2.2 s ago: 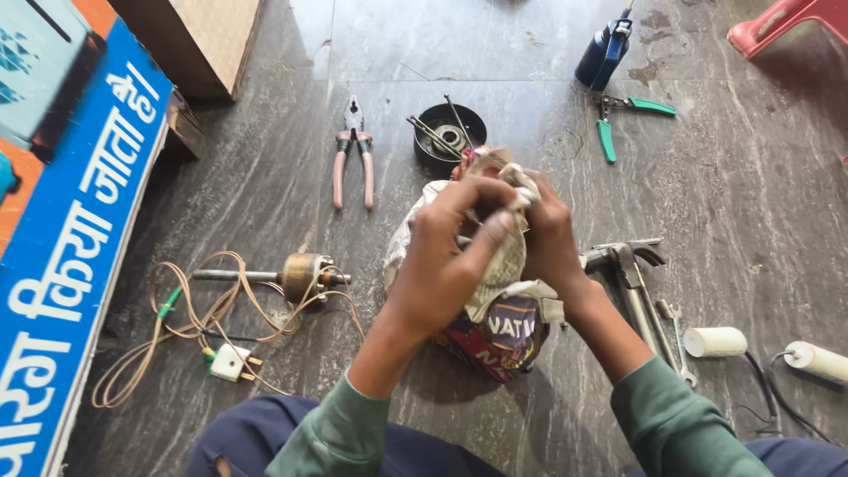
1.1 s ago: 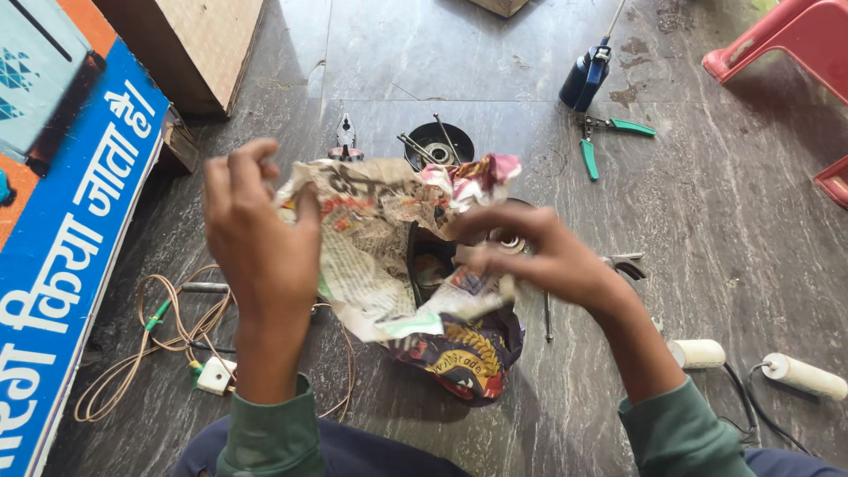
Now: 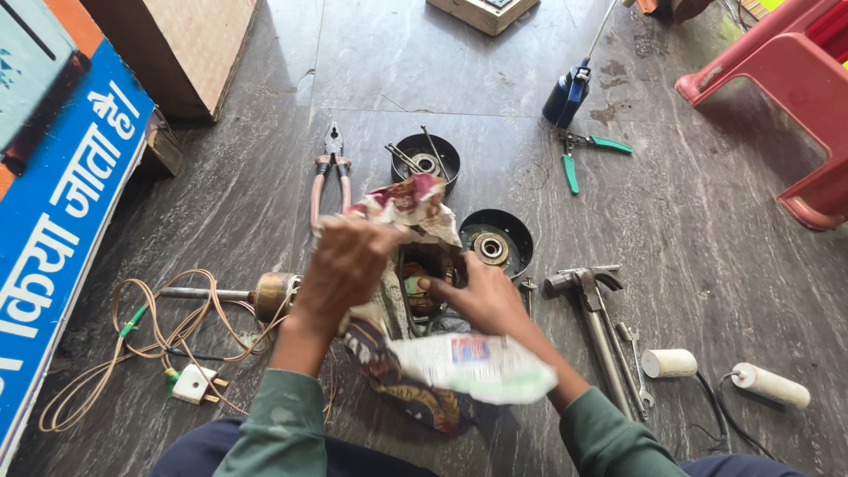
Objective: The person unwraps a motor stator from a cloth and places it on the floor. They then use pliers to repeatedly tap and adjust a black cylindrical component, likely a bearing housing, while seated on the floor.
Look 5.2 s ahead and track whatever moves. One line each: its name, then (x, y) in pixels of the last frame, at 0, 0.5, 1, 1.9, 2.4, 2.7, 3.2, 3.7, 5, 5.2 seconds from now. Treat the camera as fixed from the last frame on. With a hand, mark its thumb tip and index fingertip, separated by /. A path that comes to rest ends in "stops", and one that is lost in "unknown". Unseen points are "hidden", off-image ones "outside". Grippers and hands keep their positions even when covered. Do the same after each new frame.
crumpled newspaper wrapping: (404, 318) (423, 327) (412, 321) (429, 330) (447, 319) (548, 319) (571, 318) (523, 314) (224, 179) (213, 176)
copper-wound motor stator with leads: (427, 285) (441, 286) (434, 281) (477, 265) (509, 255) (549, 250) (470, 272) (436, 323) (474, 346) (472, 335)
left hand: (387, 236)/(401, 223) (421, 246)/(411, 218) (382, 245)/(392, 217) (399, 247)/(380, 248) (422, 257)/(410, 221) (486, 321)/(488, 295) (417, 235)/(456, 245) (432, 269)/(439, 246) (101, 234)/(119, 187) (111, 208)/(132, 160)
right hand: (425, 286)/(458, 269) (456, 284)/(471, 261) (442, 284)/(469, 267) (506, 267)/(515, 241) (534, 251)/(541, 224) (568, 237)/(601, 188) (492, 286)/(503, 234) (421, 359)/(408, 343) (491, 332)/(500, 290) (492, 322)/(499, 291)

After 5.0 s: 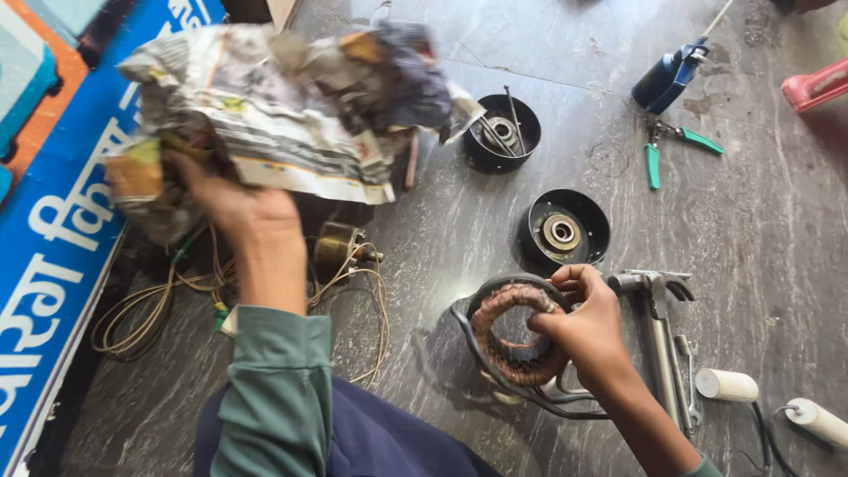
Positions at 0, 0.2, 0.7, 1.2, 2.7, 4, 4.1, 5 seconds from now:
crumpled newspaper wrapping: (285, 113) (278, 107) (276, 103) (275, 94) (552, 120) (783, 172) (772, 171) (800, 178)
copper-wound motor stator with leads: (517, 331) (514, 319) (511, 318) (503, 304) (508, 322) (508, 303) (504, 302) (487, 277)
left hand: (157, 150)/(178, 102) (174, 123)/(196, 75) (375, 161)/(332, 163) (229, 126)/(237, 125) (552, 242)/(576, 228) (554, 251)/(553, 205) (547, 251)/(544, 213) (481, 208)/(471, 226)
right hand: (534, 319)/(552, 279) (535, 309)/(547, 280) (530, 315)/(565, 300) (498, 317)/(535, 274) (615, 232)/(596, 181) outside outside (536, 303)/(547, 267)

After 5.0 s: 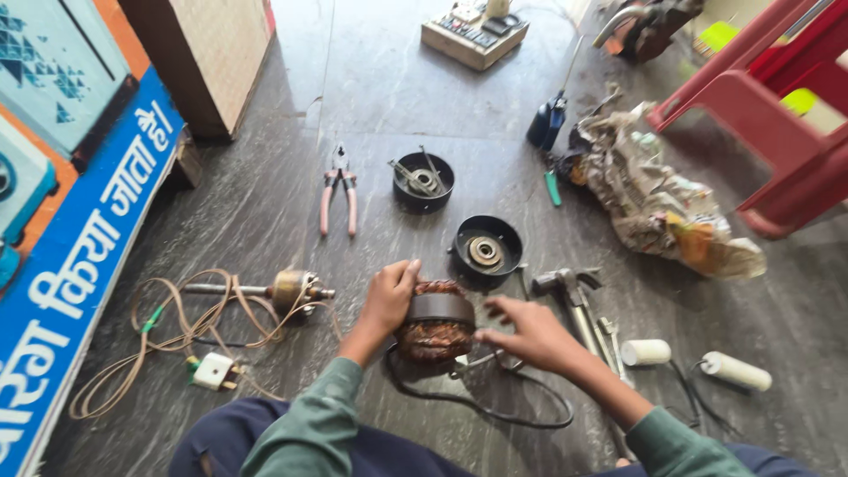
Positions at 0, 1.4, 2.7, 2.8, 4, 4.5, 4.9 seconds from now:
copper-wound motor stator with leads: (435, 322) (440, 314) (427, 301) stops
left hand: (417, 260)/(414, 278) (436, 257)/(422, 277) (394, 245)/(407, 271) (393, 247)/(406, 274) (380, 249)/(397, 280) (469, 298)/(449, 270) (468, 300)/(449, 269)
right hand: (479, 336)/(486, 303) (459, 349)/(482, 301) (457, 370)/(480, 334) (459, 372)/(481, 339) (454, 406)/(474, 326) (477, 377)/(473, 329) (517, 313)/(514, 288)

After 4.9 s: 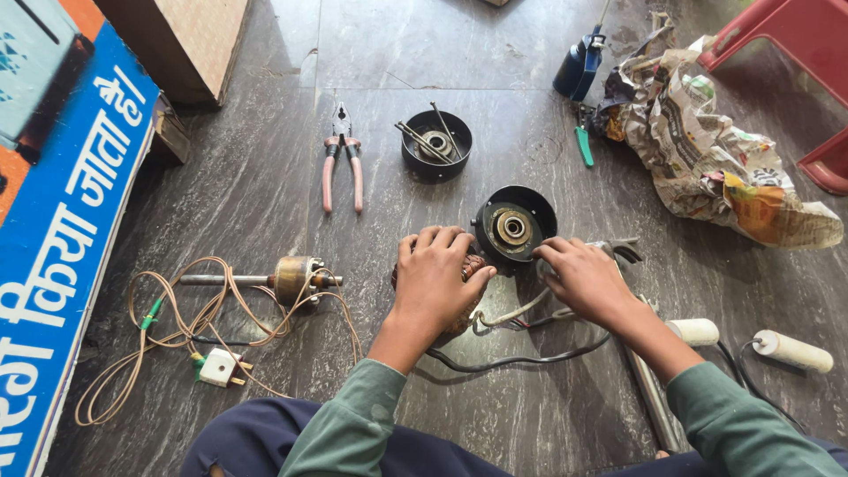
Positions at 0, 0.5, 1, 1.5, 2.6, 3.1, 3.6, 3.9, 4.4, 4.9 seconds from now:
left hand: (491, 271)/(469, 238) (515, 318)/(529, 300) (490, 318)/(518, 288) (506, 309)/(535, 278) (475, 212)/(507, 207) (533, 261)/(544, 230) (520, 267)/(539, 234) (512, 279)/(519, 236) (547, 222)/(549, 210) (538, 220)/(536, 229)
right hand: (542, 280)/(539, 253) (566, 270)/(573, 230) (567, 299)/(571, 252) (577, 254)/(579, 245) (495, 328)/(495, 308) (529, 279)/(531, 264) (512, 314)/(514, 300) (547, 257)/(546, 242) (543, 244)/(539, 240) (544, 242)/(532, 237)

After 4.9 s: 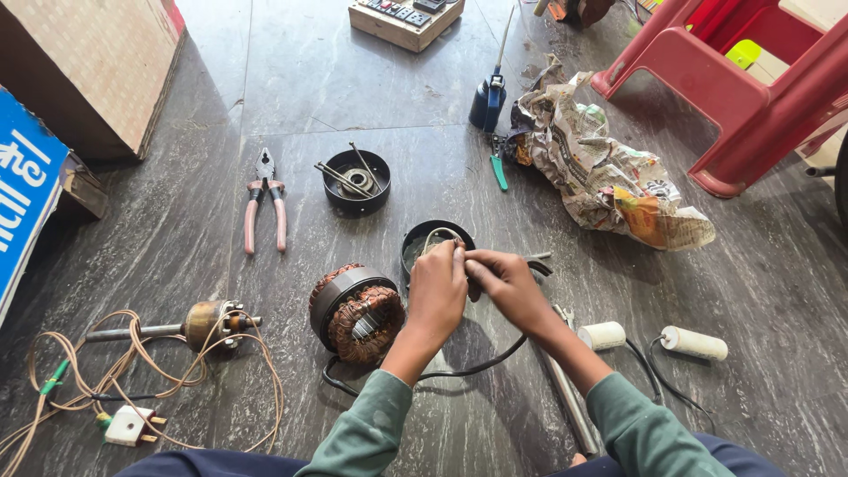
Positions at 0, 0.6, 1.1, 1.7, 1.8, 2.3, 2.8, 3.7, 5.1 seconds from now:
black motor end cover with bearing: (437, 254) (437, 254) (437, 254) (437, 254) (437, 254) (441, 260) (442, 259) (416, 241) (391, 237)
left hand: (460, 247)/(461, 255) (451, 262)/(450, 253) (473, 293)/(449, 263) (472, 292)/(461, 288) (471, 316)/(456, 293) (436, 270)/(395, 267) (420, 251)/(401, 254) (399, 238)/(373, 224) (385, 216)/(371, 198)
right hand: (470, 266)/(461, 262) (483, 247)/(474, 242) (480, 262)/(476, 261) (507, 238)/(503, 243) (481, 251)/(476, 254) (455, 282)/(454, 275) (456, 273)/(454, 266) (424, 239)/(420, 231) (397, 233)/(393, 226)

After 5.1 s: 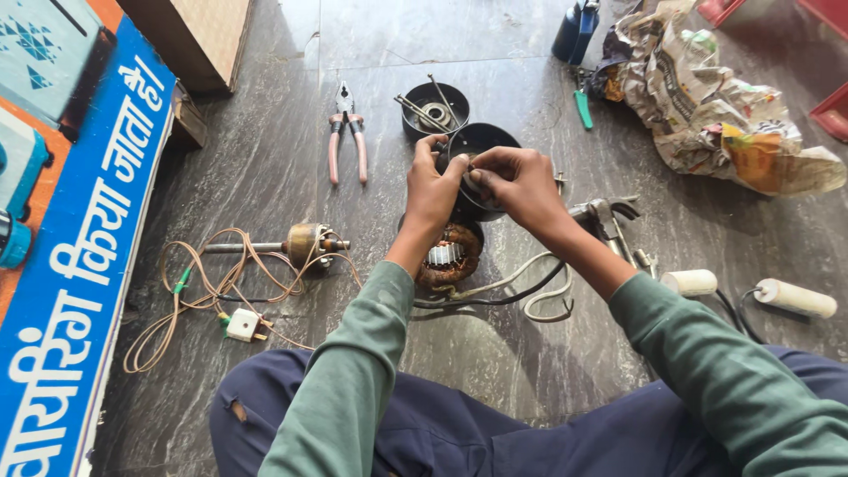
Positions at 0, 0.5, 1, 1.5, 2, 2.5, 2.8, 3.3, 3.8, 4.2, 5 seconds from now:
black motor end cover with bearing: (482, 170) (487, 173) (492, 178) (491, 180) (500, 187) (497, 183) (494, 185) (497, 192) (496, 194) (500, 196) (505, 196)
left hand: (463, 155)/(448, 137) (470, 162)/(455, 146) (480, 178)/(445, 149) (472, 176)/(453, 150) (485, 185)/(452, 163) (473, 178)/(451, 166) (472, 182)/(448, 168) (477, 189)/(452, 174) (481, 183)/(454, 171) (486, 187)/(456, 169) (490, 191)/(459, 174)
right hand: (476, 172)/(471, 165) (478, 183)/(473, 179) (482, 187)/(477, 186) (486, 187)/(478, 173) (490, 184)/(477, 169) (478, 182)/(469, 172) (478, 182)/(467, 169) (479, 186)/(471, 176) (483, 196)/(471, 183) (482, 189)/(476, 176) (477, 188)/(482, 182)

